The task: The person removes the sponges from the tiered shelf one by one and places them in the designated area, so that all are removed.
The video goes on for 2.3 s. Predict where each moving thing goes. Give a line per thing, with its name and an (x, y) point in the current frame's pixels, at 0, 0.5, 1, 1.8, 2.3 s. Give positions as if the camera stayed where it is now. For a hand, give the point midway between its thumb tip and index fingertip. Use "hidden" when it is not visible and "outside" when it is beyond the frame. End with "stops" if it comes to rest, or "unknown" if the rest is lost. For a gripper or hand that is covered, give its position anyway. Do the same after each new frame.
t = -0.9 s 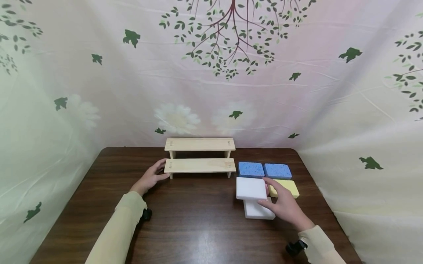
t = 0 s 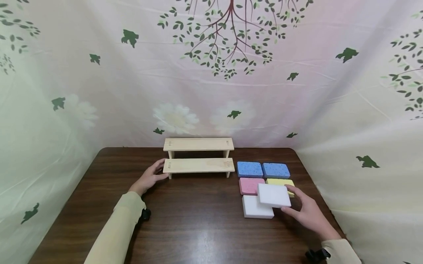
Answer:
white rectangular sponge: (274, 195) (287, 200) (294, 206) (289, 208) (289, 209)
right hand: (287, 198) (300, 203) (307, 209) (302, 211) (302, 212)

